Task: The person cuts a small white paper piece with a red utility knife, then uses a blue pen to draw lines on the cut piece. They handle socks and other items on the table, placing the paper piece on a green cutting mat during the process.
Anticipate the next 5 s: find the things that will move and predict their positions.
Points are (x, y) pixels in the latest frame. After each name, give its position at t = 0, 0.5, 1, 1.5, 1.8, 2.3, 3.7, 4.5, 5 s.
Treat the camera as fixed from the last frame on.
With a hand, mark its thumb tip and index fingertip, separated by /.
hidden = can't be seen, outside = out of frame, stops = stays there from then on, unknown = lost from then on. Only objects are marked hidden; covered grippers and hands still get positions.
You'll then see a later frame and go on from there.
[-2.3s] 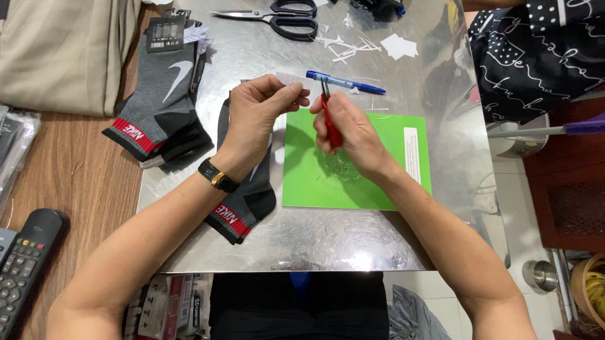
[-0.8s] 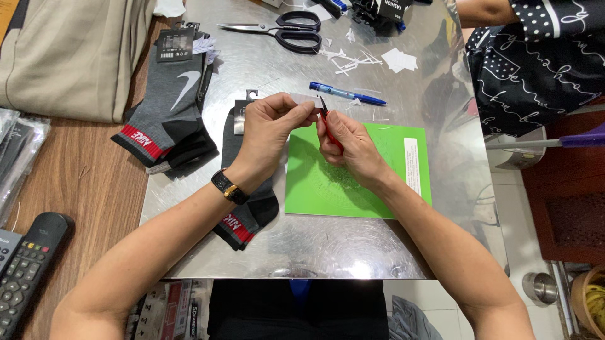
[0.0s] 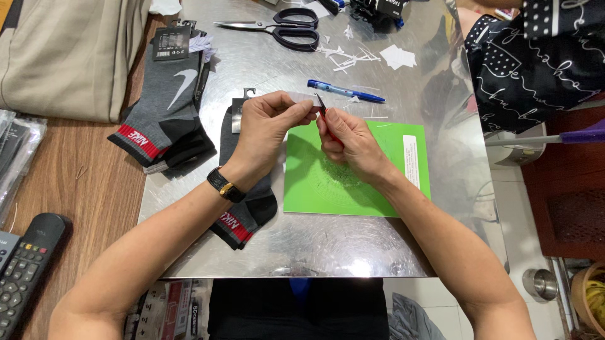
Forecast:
small white paper cutout: (304, 100) (306, 102) (308, 107) (309, 108) (295, 102) (279, 86) (325, 116) (331, 140) (327, 160)
red thread snips: (324, 116) (325, 114) (325, 115) (325, 116) (354, 110) hidden (368, 98) stops
blue ballpoint pen: (346, 92) (346, 92) (346, 92) (346, 92) (346, 92) (346, 92) (346, 92) (369, 69) (408, 81)
left hand: (306, 103)/(307, 113) (308, 106)/(310, 116) (312, 114)/(315, 118) (313, 115)/(315, 120) (292, 94)/(292, 103) (271, 77)/(271, 85) (322, 128)/(321, 118) (328, 143)/(328, 140) (318, 209)/(328, 174)
right hand: (335, 111)/(324, 135) (335, 113)/(335, 138) (335, 115)/(335, 139) (335, 116)/(337, 140) (356, 92)/(344, 118) (319, 72)/(314, 95) (330, 117)/(326, 113) (380, 84)/(388, 80) (385, 111)/(383, 109)

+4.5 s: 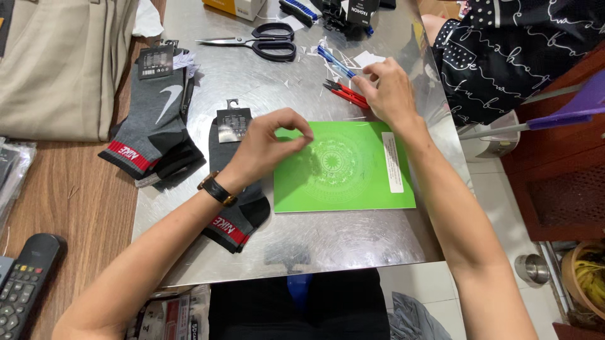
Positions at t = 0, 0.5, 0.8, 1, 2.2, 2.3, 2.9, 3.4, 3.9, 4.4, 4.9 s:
small white paper cutout: (311, 138) (309, 158) (305, 160) stops
blue ballpoint pen: (342, 68) (378, 76) (350, 129) (350, 131) (344, 142) (344, 142) (344, 138) (346, 139) stops
left hand: (308, 141)/(308, 138) (303, 206)/(310, 171) (303, 212)/(309, 172) stops
right hand: (355, 81)/(362, 77) (360, 107)/(358, 105) (326, 148)/(325, 143) (323, 151)/(327, 148) (320, 159)/(327, 154) (319, 160)/(327, 154) (319, 154)/(328, 148) (322, 152)/(331, 146) (323, 153)/(331, 148) (325, 156)/(332, 151) (326, 160)/(333, 154)

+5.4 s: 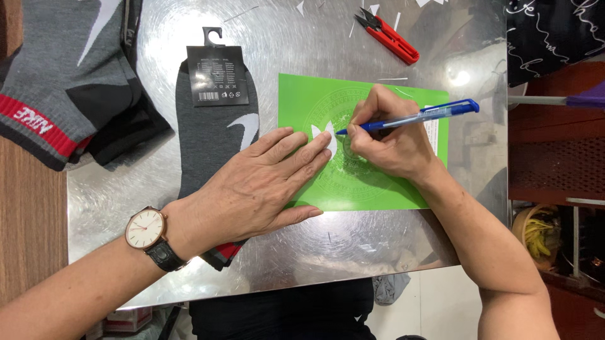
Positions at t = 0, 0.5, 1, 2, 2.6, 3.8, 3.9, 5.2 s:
small white paper cutout: (324, 140) (325, 140) (324, 139) (324, 137) (329, 143) (330, 153) stops
blue ballpoint pen: (407, 119) (406, 123) (406, 128) (406, 137) (399, 122) (402, 134) (401, 134) (398, 127)
left hand: (321, 215)/(324, 152) (321, 214)/(324, 152) (321, 213)/(325, 151) (299, 197)/(324, 149) (296, 193)/(322, 155) (294, 201)/(322, 168) stops
right hand: (352, 131)/(364, 124) (351, 137)/(365, 132) (351, 138)/(363, 133) (348, 152)/(362, 145) (345, 133)/(358, 128) (345, 148)/(361, 140) (344, 147)/(360, 140) (344, 136)/(357, 129)

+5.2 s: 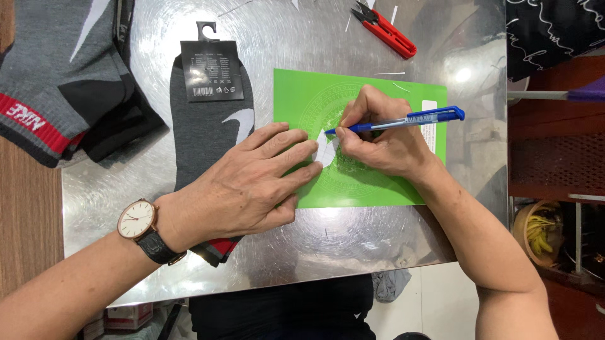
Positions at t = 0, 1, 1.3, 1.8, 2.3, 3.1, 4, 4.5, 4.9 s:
small white paper cutout: (325, 149) (325, 149) (324, 149) (324, 149) (323, 149) (321, 150) (323, 153) (315, 155) (313, 156)
blue ballpoint pen: (394, 123) (392, 125) (396, 129) (389, 131) (388, 133) (382, 141) (384, 142) (390, 142) (385, 148)
left hand: (292, 197)/(317, 164) (294, 195)/(317, 166) (294, 196)/(317, 166) (295, 196)/(317, 165) (294, 196)/(315, 167) (286, 203)/(316, 163) (270, 210)/(306, 158) (271, 210)/(312, 165) (271, 210)/(311, 165)
right hand: (340, 132)/(353, 126) (338, 132)/(351, 127) (340, 138)/(352, 132) (334, 136)/(348, 131) (336, 143)/(347, 137) (329, 154)/(343, 148) (337, 166)/(349, 160) (336, 160)/(349, 152) (331, 164)/(343, 156)

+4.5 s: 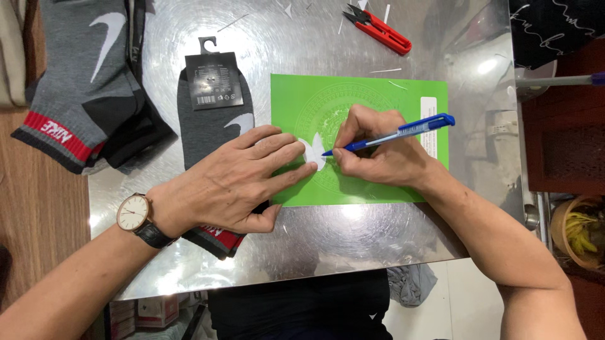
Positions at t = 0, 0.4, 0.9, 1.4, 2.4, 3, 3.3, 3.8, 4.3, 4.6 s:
right hand: (336, 157)/(348, 149) (331, 161)/(343, 153) (330, 152)/(341, 145) (333, 140)/(345, 135) (332, 156)/(345, 148) (333, 142)/(344, 137) (336, 153)/(349, 146) (332, 160)/(345, 153) (331, 148)/(344, 141) (332, 149)/(344, 143)

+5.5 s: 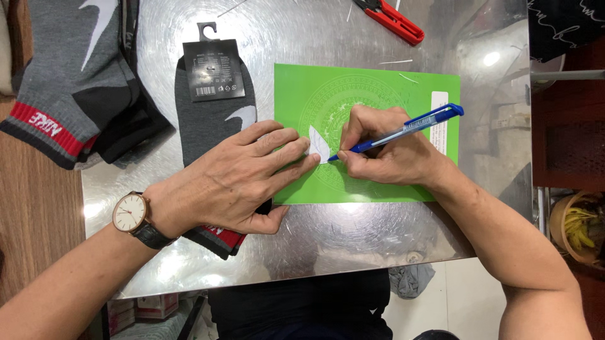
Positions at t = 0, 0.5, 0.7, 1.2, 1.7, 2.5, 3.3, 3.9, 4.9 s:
small white paper cutout: (318, 146) (317, 147) (318, 147) (319, 147) (324, 154) (326, 161) stops
blue ballpoint pen: (395, 134) (394, 132) (397, 129) (395, 133) (415, 115) (391, 136) (395, 128) (400, 138) (392, 134)
left hand: (284, 209)/(313, 156) (283, 210)/(313, 157) (283, 210)/(313, 156) (283, 210)/(312, 156) (282, 217)/(318, 163) (283, 222)/(314, 172) stops
right hand: (341, 156)/(357, 150) (337, 150)/(351, 144) (339, 143)/(352, 138) (341, 155)/(356, 148) (353, 137)/(366, 129) (339, 159)/(351, 152) (338, 146)/(352, 141) (342, 162)/(355, 156) (337, 155)/(351, 148)

